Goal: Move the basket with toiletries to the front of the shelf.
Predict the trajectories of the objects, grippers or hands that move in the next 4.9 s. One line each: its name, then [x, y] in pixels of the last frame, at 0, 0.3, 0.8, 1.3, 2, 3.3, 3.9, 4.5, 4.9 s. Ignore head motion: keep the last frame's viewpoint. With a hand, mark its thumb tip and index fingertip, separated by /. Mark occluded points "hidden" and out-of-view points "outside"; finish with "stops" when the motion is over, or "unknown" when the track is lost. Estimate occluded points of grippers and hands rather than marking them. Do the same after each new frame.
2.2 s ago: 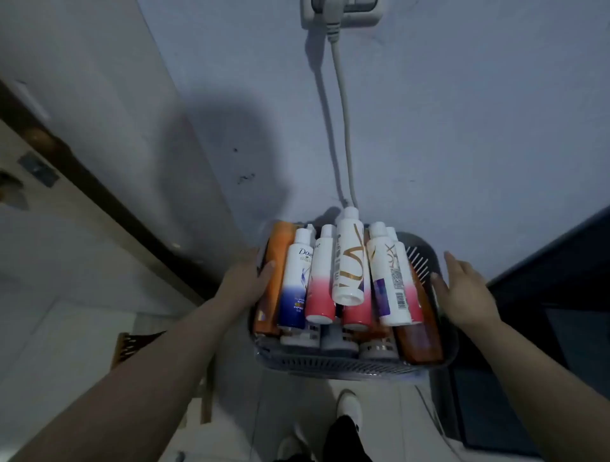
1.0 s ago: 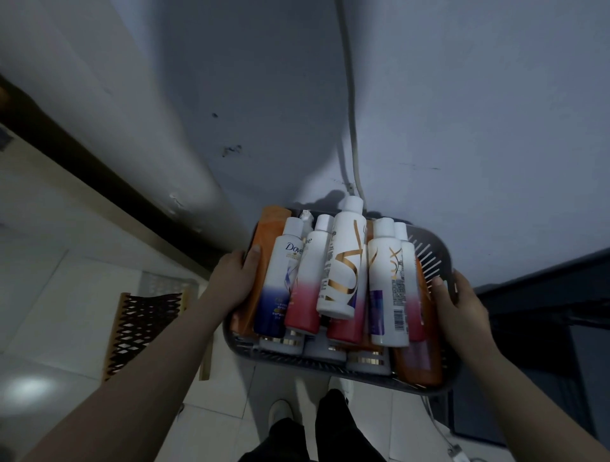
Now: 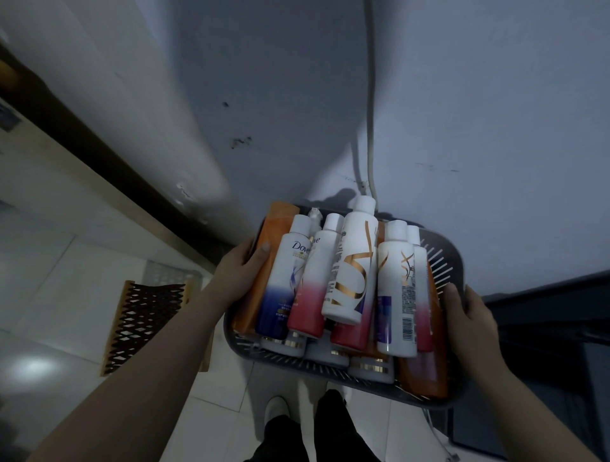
gray plastic basket: [345, 309] [346, 307] [346, 315] [340, 339] outside hidden hidden hidden hidden
white and purple Lux bottle: [352, 262] [351, 262] [366, 265] [368, 297] outside hidden hidden hidden hidden
white and purple Lux bottle: [396, 291] [396, 291] [399, 294] [406, 335] outside hidden hidden hidden hidden
white and blue Dove bottle: [285, 279] [285, 278] [296, 286] [288, 311] outside hidden hidden hidden hidden
white and pink Dove bottle: [317, 278] [317, 278] [328, 281] [323, 308] outside hidden hidden hidden hidden
white and pink Dove bottle: [353, 331] [354, 332] [359, 336] [352, 377] outside outside hidden hidden hidden
white and pink Dove bottle: [421, 291] [421, 291] [423, 293] [431, 334] outside hidden hidden hidden hidden
left hand: [270, 243]/[270, 252] [269, 239]/[268, 241] [273, 244]/[260, 232] [266, 250]/[264, 240] [390, 434]/[396, 367] unknown
right hand: [450, 284]/[440, 289] [446, 285]/[437, 290] [449, 286]/[441, 279] [458, 321]/[455, 310] outside unknown

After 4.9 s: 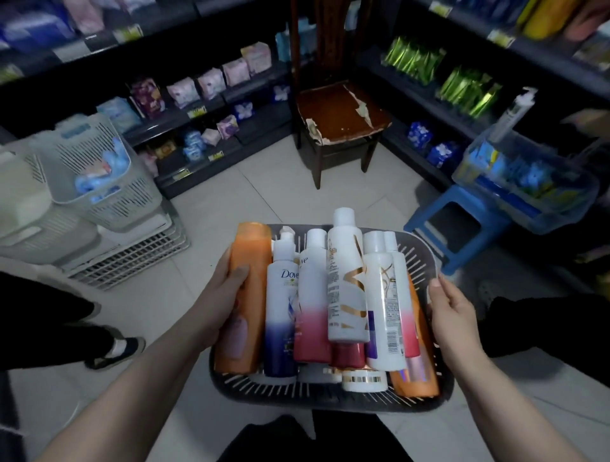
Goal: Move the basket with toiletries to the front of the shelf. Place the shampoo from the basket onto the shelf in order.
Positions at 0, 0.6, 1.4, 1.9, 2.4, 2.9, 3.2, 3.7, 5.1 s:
gray plastic basket: [330, 319] [318, 181] [332, 99] [337, 84] [345, 93] [347, 100] stops
white and purple Lux bottle: [347, 278] [322, 127] [341, 46] [345, 38] [352, 53] [355, 61] [353, 60] [350, 62] [352, 38]
white and purple Lux bottle: [382, 304] [346, 140] [357, 53] [358, 43] [365, 56] [366, 66] [365, 65] [365, 67] [364, 48]
white and blue Dove bottle: [282, 311] [274, 148] [304, 58] [314, 47] [326, 63] [329, 73] stops
white and pink Dove bottle: [313, 297] [296, 137] [322, 49] [329, 39] [339, 54] [342, 65] [341, 64] [339, 66] [338, 60]
white and pink Dove bottle: [349, 354] [319, 174] [336, 77] [340, 64] [351, 75] [354, 84] [353, 83] [351, 85] [349, 53]
white and pink Dove bottle: [403, 296] [374, 172] [378, 98] [376, 89] [379, 94] [380, 101] [379, 101] [379, 101] [372, 101]
left hand: [245, 260]/[244, 241] [246, 114]/[245, 106] [287, 31]/[285, 29] [301, 28]/[300, 25] [314, 43]/[311, 41] [319, 51]/[314, 52] [318, 51]/[312, 51] [319, 55]/[311, 53] [361, 40]/[344, 28]
right hand: [432, 280]/[431, 269] [384, 123]/[389, 122] [383, 48]/[387, 46] [384, 35]/[388, 39] [386, 51]/[385, 56] [385, 63]/[385, 68] [383, 63]/[384, 63] [383, 64]/[388, 66] [369, 42]/[376, 40]

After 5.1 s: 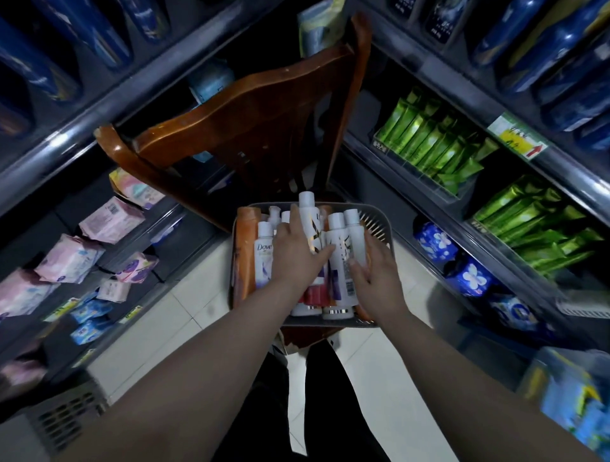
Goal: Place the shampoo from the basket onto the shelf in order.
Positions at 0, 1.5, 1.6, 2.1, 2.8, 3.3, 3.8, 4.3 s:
white and purple Lux bottle: [311, 233] outside outside hidden hidden hidden hidden hidden
white and purple Lux bottle: [341, 262] [54, 285] outside hidden hidden hidden hidden hidden
left hand: [332, 243]/[292, 203] outside outside unknown
right hand: [352, 256]/[365, 229] [128, 242]/[114, 207] outside unknown

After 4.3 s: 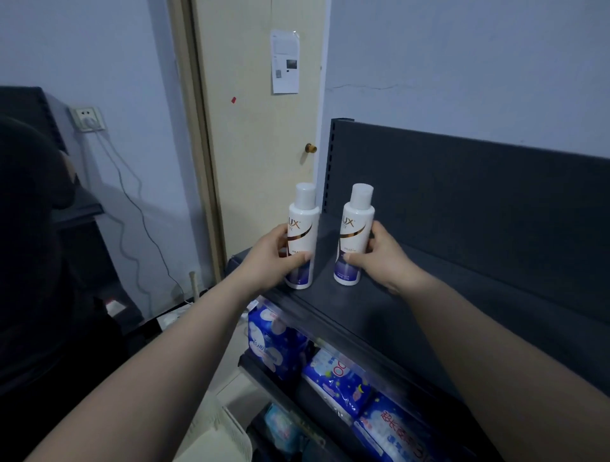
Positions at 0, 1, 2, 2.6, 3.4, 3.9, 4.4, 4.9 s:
white and purple Lux bottle: [354, 236] [345, 226] stops
left hand: [310, 255]/[303, 228] [457, 365]/[435, 292] unknown
right hand: [342, 258]/[350, 231] [501, 349]/[513, 288] unknown

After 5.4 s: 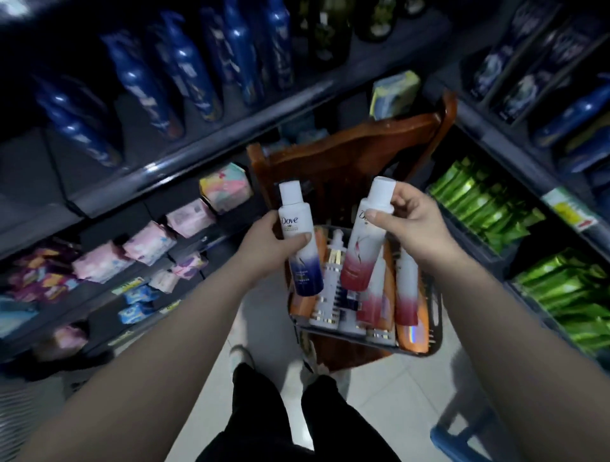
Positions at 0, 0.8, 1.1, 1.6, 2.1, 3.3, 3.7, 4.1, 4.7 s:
white and blue Dove bottle: [299, 240] outside hidden hidden hidden hidden hidden hidden hidden
white and pink Dove bottle: [367, 236] outside hidden hidden hidden hidden hidden hidden hidden
left hand: [306, 236]/[296, 219] outside unknown

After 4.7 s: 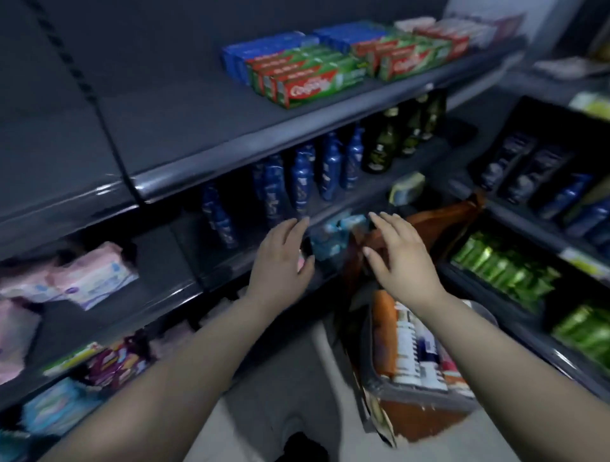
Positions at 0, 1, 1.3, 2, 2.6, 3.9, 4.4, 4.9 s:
white and pink Dove bottle: [452, 367] [452, 367] [452, 367] [433, 317] [337, 245] outside outside outside
white and pink Dove bottle: hidden [475, 317] [470, 329] [494, 309] [432, 217] outside outside outside
left hand: [310, 257]/[302, 219] [422, 312]/[412, 289] [438, 315]/[419, 297] [453, 301]/[439, 286] [352, 223]/[331, 223] unknown
right hand: [367, 251]/[374, 217] [470, 324]/[473, 306] [461, 313]/[470, 298] [489, 297]/[492, 282] [425, 211]/[428, 181] outside outside unknown

